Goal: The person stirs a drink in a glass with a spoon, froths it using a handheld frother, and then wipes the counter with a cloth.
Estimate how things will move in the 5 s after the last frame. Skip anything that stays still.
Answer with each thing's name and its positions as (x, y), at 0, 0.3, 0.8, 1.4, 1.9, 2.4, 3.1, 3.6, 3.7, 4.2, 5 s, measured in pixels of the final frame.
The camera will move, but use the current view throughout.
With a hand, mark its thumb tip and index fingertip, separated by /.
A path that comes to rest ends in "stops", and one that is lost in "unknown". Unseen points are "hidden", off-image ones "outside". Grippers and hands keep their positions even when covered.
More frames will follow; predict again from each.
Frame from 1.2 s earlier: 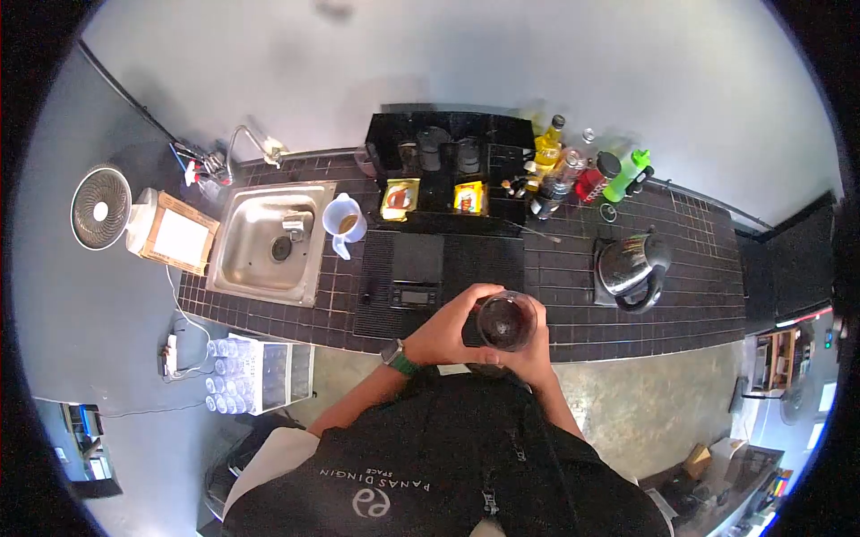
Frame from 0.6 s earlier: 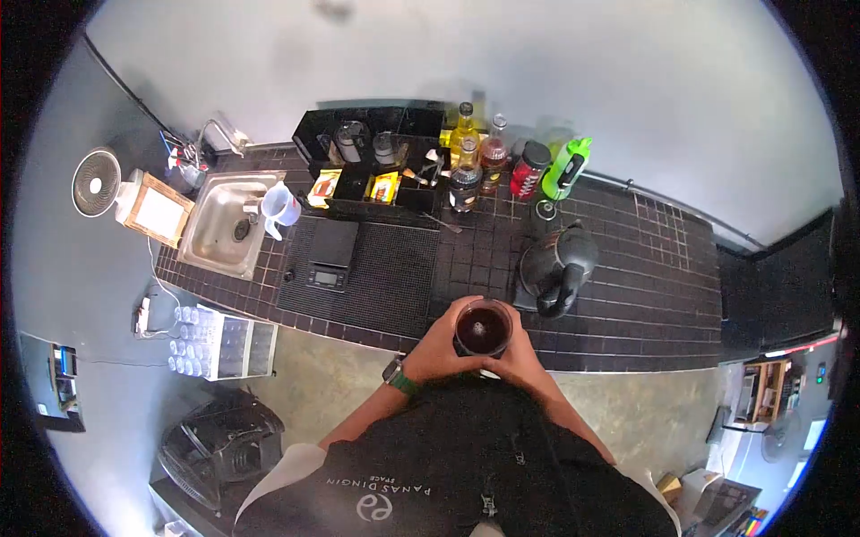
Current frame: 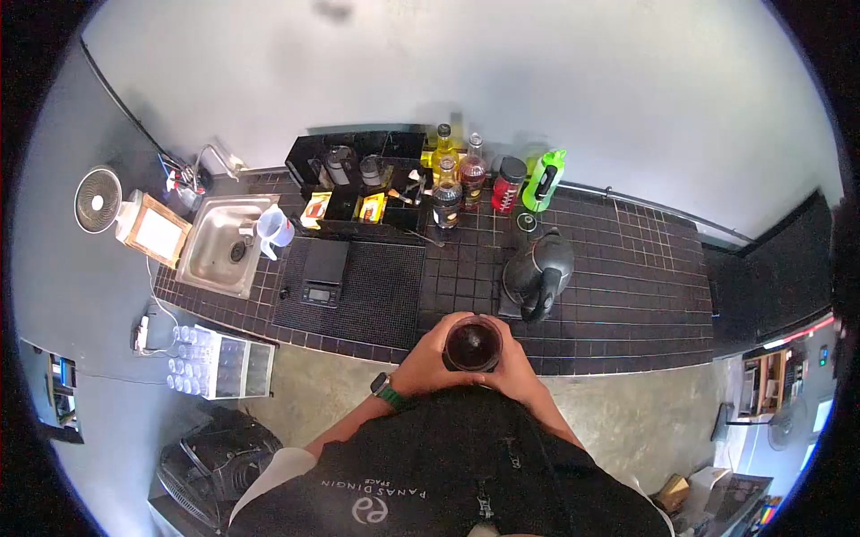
clear cup of dark drink: (472, 345) (531, 351) (667, 357) (690, 363) (710, 356) (733, 350) (739, 348) (738, 344) (736, 343) (730, 328) (723, 315)
steel kettle with black handle: (539, 273) (539, 273) (539, 273) (539, 273) (539, 273) (539, 273) (539, 273) (542, 275) (539, 275) (543, 262) (590, 208)
left hand: (484, 381)/(473, 315) (543, 390)/(529, 316) (674, 386)/(667, 333) (696, 387)/(692, 340) (713, 381)/(710, 333) (738, 371)/(736, 333) (734, 350)/(733, 318) (573, 291)/(545, 298) (565, 289)/(545, 299) (563, 270)/(547, 280) (612, 208)/(589, 216)
right hand: (466, 378)/(484, 315) (523, 384)/(540, 318) (658, 384)/(670, 333) (680, 386)/(694, 342) (700, 377)/(714, 337) (726, 367)/(735, 334) (731, 365)/(742, 332) (730, 360)/(741, 329) (728, 359)/(739, 329) (722, 343)/(734, 314) (715, 327)/(728, 302)

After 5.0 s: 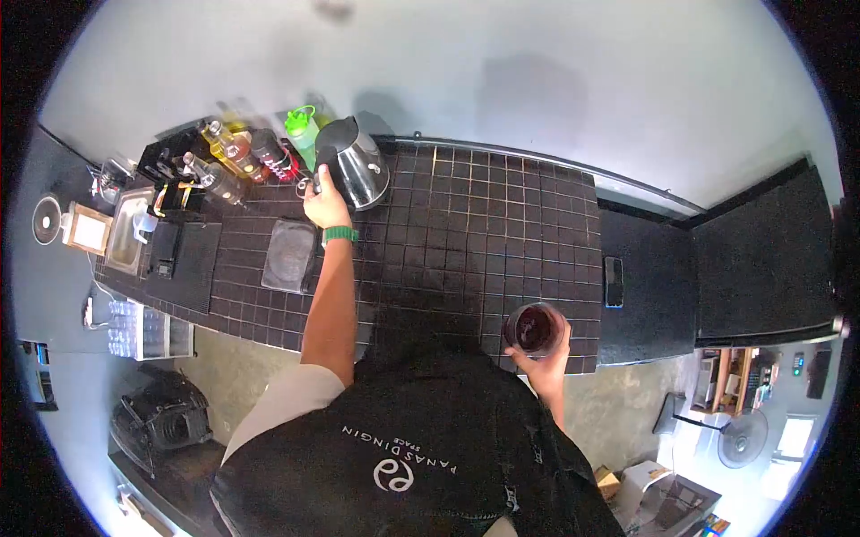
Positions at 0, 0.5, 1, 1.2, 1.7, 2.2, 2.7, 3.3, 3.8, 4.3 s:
clear cup of dark drink: (533, 330) (533, 309) (524, 317) (530, 336) (566, 380) (661, 387) (695, 386) (715, 377) (732, 366) (746, 380)
folded gray cloth: (290, 255) (290, 255) (301, 277) (326, 288) (376, 289) (482, 303) (551, 314) (634, 320) (675, 336) (687, 358)
left hand: (322, 166)/(315, 178) (317, 194)/(314, 185) (321, 261)/(301, 243) (348, 275)/(326, 256) (406, 281)/(384, 259) (527, 298)/(505, 276) (584, 321)/(580, 303) (649, 310)/(654, 311) (689, 321)/(702, 322) (706, 361)/(706, 352)
right hand: (505, 348)/(552, 308) (502, 330)/(548, 288) (494, 337)/(540, 293) (499, 355)/(547, 312) (537, 399)/(581, 357) (641, 405)/(673, 367) (679, 402)/(703, 371) (703, 389)/(723, 365) (721, 377)/(738, 354) (737, 394)/(751, 369)

